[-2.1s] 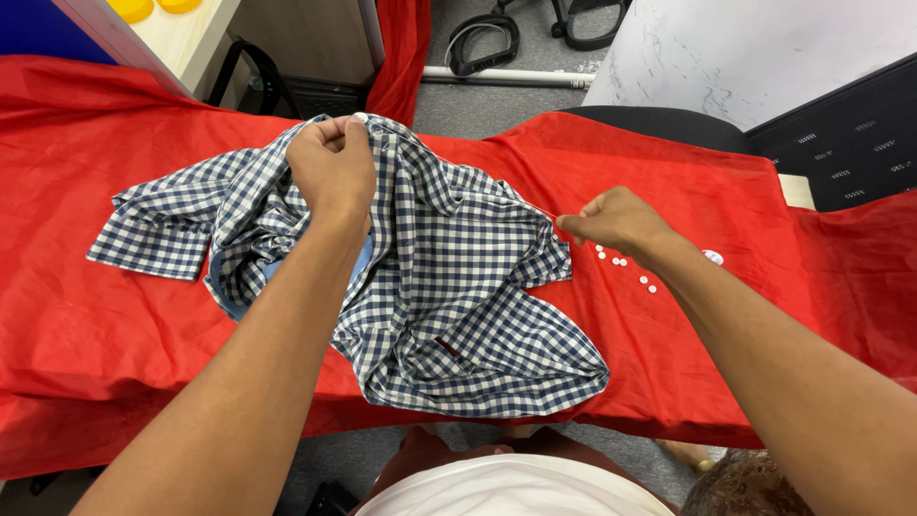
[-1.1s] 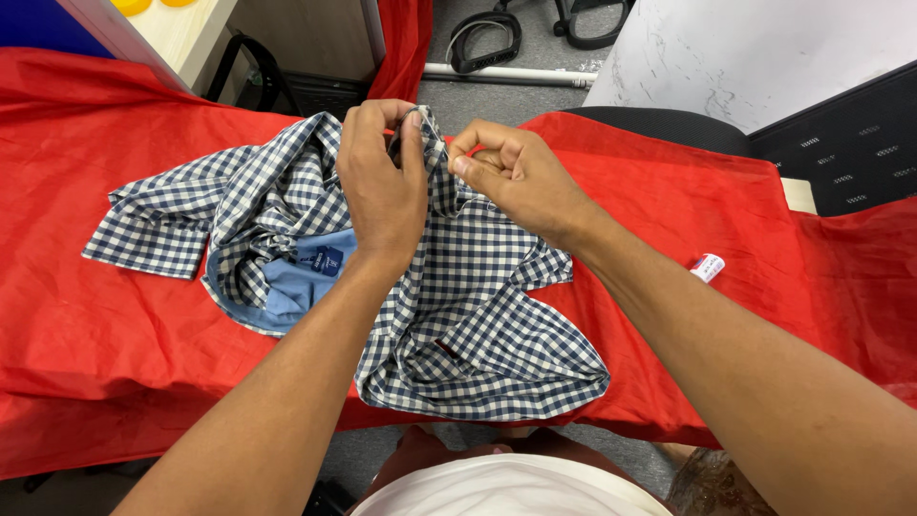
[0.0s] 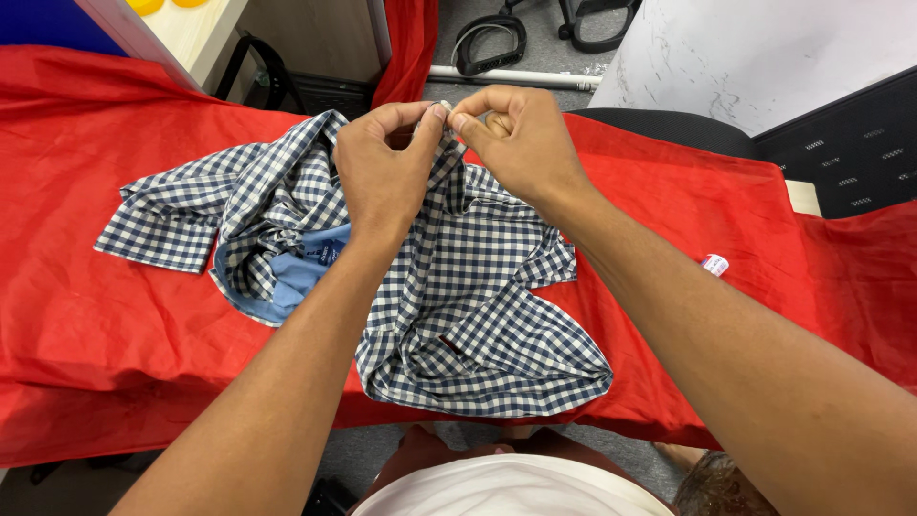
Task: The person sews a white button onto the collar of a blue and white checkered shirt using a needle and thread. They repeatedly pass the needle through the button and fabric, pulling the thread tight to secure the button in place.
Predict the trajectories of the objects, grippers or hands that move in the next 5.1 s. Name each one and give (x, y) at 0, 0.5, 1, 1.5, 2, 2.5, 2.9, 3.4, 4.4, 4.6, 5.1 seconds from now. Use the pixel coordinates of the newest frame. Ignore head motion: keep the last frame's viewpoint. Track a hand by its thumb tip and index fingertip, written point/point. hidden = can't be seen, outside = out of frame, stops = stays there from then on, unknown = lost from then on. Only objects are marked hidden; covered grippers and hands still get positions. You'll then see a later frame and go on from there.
sewing needle with white thread: (449, 116) (491, 141) (454, 136) (445, 125) (450, 124) (452, 129) (453, 126) (449, 124) (437, 133) (437, 130) (448, 127)
left hand: (438, 108)/(436, 107) (424, 122)/(424, 123) (427, 114)/(424, 119) (431, 112)/(426, 117) (439, 116)/(433, 112) (439, 112)/(437, 106) (445, 119)/(442, 112) (431, 127)/(437, 113) (420, 106)/(418, 105) (421, 108)/(420, 107) (438, 123)/(440, 117)
right hand: (452, 118)/(450, 125) (490, 148)/(501, 129) (463, 121)/(467, 119) (452, 128)/(456, 131) (456, 129)/(458, 134) (455, 130)/(457, 132) (454, 130)/(456, 137) (453, 126)/(450, 130) (440, 133)/(441, 139) (443, 130)/(443, 138) (450, 130)/(455, 135)

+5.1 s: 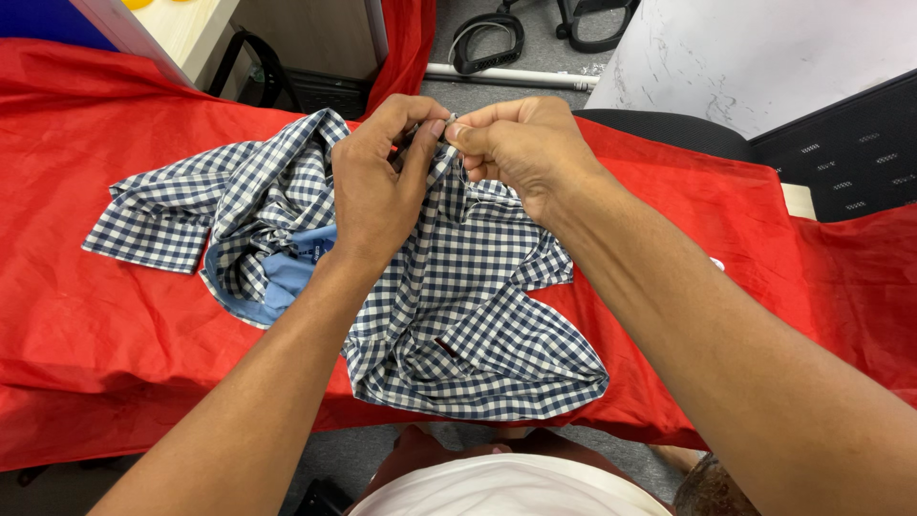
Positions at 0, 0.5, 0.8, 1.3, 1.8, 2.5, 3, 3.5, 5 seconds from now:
sewing needle with white thread: (447, 129) (446, 143) (450, 134) (446, 101) (434, 113) (433, 129) (437, 129) (442, 134) (442, 123)
small white button: (450, 119) (438, 112) (433, 110) (422, 102) (416, 99) (430, 107) (437, 114) (443, 124) (420, 109)
left hand: (437, 125)/(440, 119) (432, 121)/(427, 111) (427, 114)/(423, 110) (416, 104)/(412, 97) (412, 101)/(408, 97) (425, 111)/(419, 107) (432, 120)/(425, 112) (433, 135)/(436, 121) (415, 113)/(409, 112)
right hand: (449, 132)/(454, 137) (450, 148)/(455, 136) (455, 133)/(455, 132) (463, 100)/(455, 95) (446, 114)/(438, 107) (436, 132)/(436, 138) (443, 131)/(443, 139) (444, 137)/(447, 141) (448, 128)/(446, 126)

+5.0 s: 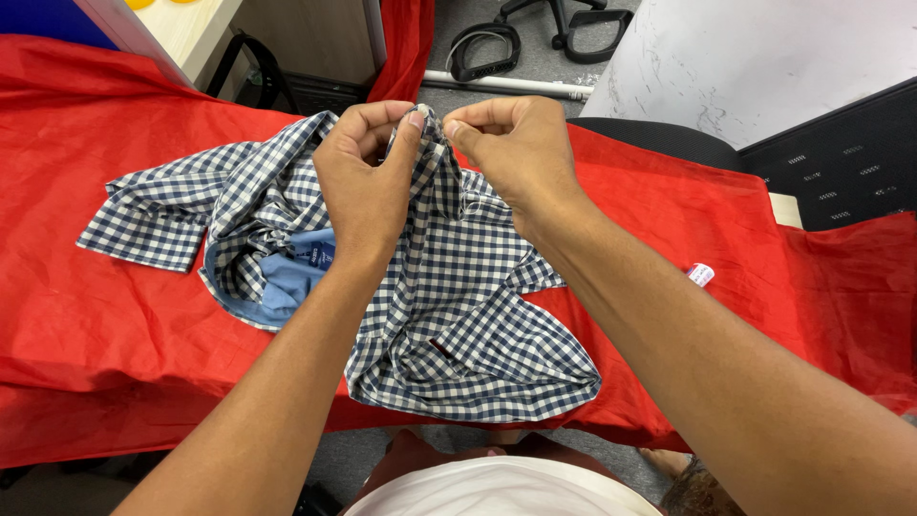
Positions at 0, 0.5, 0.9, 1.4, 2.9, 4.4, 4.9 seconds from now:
sewing needle with white thread: (443, 125) (435, 139) (432, 136) (436, 139) (418, 135) (425, 124) (433, 124)
small white button: (421, 110) (422, 115) (422, 115) (435, 124) (414, 105) (423, 102) (433, 108)
left hand: (416, 114)/(410, 113) (417, 119)/(413, 118) (416, 119)/(413, 116) (425, 131)/(422, 122) (409, 111)/(403, 108) (415, 106)/(411, 101) (423, 116)/(423, 104)
right hand: (448, 129)/(446, 128) (445, 144)/(443, 143) (438, 144)/(436, 142) (439, 140)/(441, 144) (425, 138)/(415, 139) (431, 125)/(426, 135) (436, 125)/(433, 136)

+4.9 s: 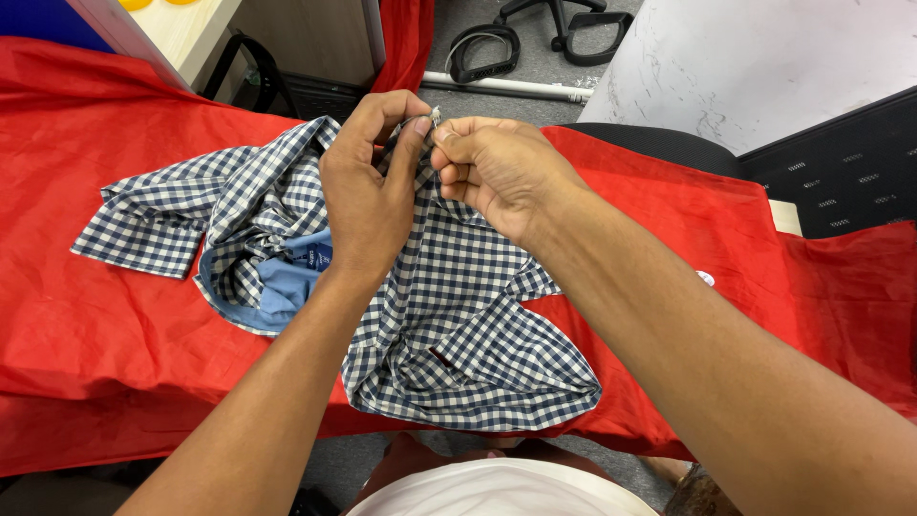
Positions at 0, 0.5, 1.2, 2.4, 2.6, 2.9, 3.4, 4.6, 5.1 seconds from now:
sewing needle with white thread: (434, 129) (430, 122) (441, 109) (517, 203) (495, 196) (480, 172) (519, 217) (479, 148) (491, 152)
small white button: (434, 113) (426, 110) (440, 122) (486, 187) (475, 171) (469, 159) (429, 135) (465, 149) (449, 153)
left hand: (424, 121)/(424, 109) (413, 116)/(413, 108) (428, 124)/(434, 116) (478, 187)/(478, 184) (469, 168)/(470, 168) (461, 157)/(458, 155) (424, 136)/(425, 136) (456, 142)/(460, 141) (438, 150)/(449, 147)
right hand: (436, 130)/(433, 141) (436, 122)/(428, 132) (458, 105)/(452, 118) (523, 202)/(528, 206) (501, 201)/(513, 194) (484, 174)/(486, 178) (524, 221)/(528, 227) (492, 143)/(495, 180) (499, 116)/(541, 167)

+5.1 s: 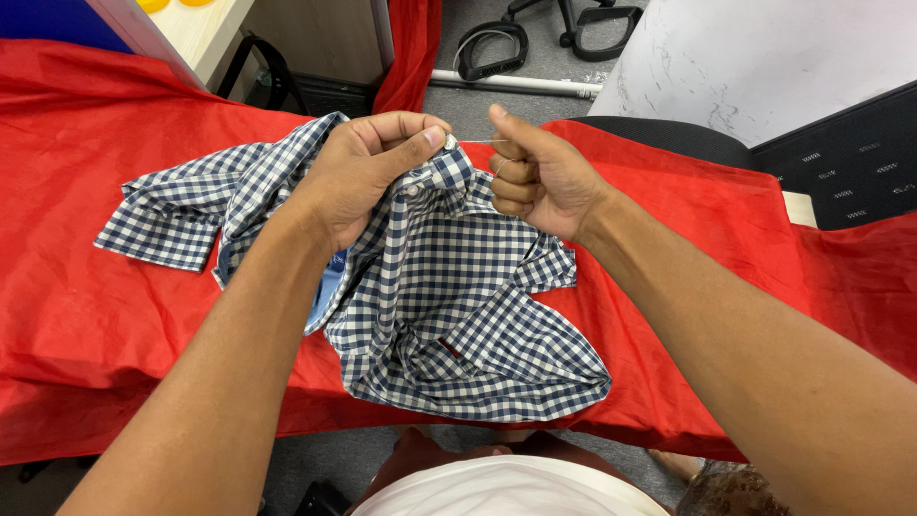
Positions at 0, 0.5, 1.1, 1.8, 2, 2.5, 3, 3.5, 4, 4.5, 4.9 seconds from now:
sewing needle with white thread: (490, 140) (540, 158) (525, 156) (506, 150) (507, 150) (506, 148) (505, 152) (496, 153) (494, 180) (555, 165) (504, 151)
small white button: (449, 142) (441, 146) (476, 137) (499, 151) (500, 152) (500, 149) (498, 151) hidden hidden hidden hidden
left hand: (437, 138)/(448, 136) (427, 138)/(438, 139) (467, 135)/(466, 135) (493, 154)/(483, 135) (492, 151)/(484, 134) (487, 148)/(485, 139) (486, 151)/(480, 137) (482, 137)/(478, 165) (453, 163)/(451, 170) (519, 203)/(505, 192) (498, 176)/(493, 184)
right hand: (498, 103)/(541, 154) (544, 141)/(584, 176) (532, 156)/(531, 155) (508, 164)/(512, 148) (504, 169)/(511, 154) (508, 161)/(515, 152) (505, 162)/(513, 148) (501, 161)/(511, 165) (505, 182)/(505, 155) (562, 160)/(556, 152) (507, 137)/(512, 144)

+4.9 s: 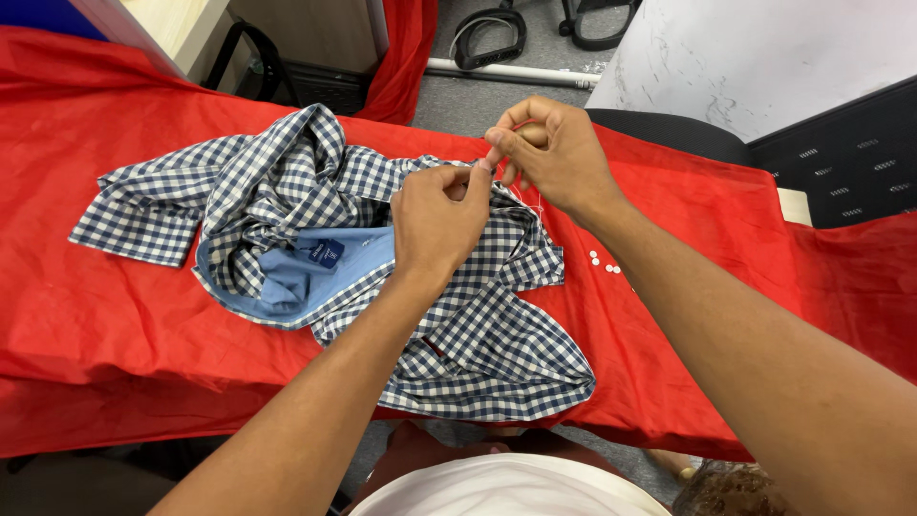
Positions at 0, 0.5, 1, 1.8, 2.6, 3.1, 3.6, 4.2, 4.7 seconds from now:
sewing needle with white thread: (490, 143) (488, 121) (493, 125) (490, 131) (486, 128) (483, 124) (487, 119) (469, 104) (490, 75)
left hand: (483, 170)/(479, 177) (446, 151)/(426, 140) (469, 120)/(449, 107) (471, 126)/(453, 113) (469, 123)/(449, 110) (461, 114)/(446, 98) (472, 121)/(460, 102) (463, 112)/(452, 94) (450, 96)/(449, 82)
right hand: (493, 129)/(499, 136) (493, 121)/(494, 109) (500, 121)/(498, 122) (496, 131)/(497, 134) (493, 129)/(489, 133) (487, 133)/(489, 125) (492, 121)/(489, 120) (479, 113)/(478, 113) (496, 91)/(494, 72)

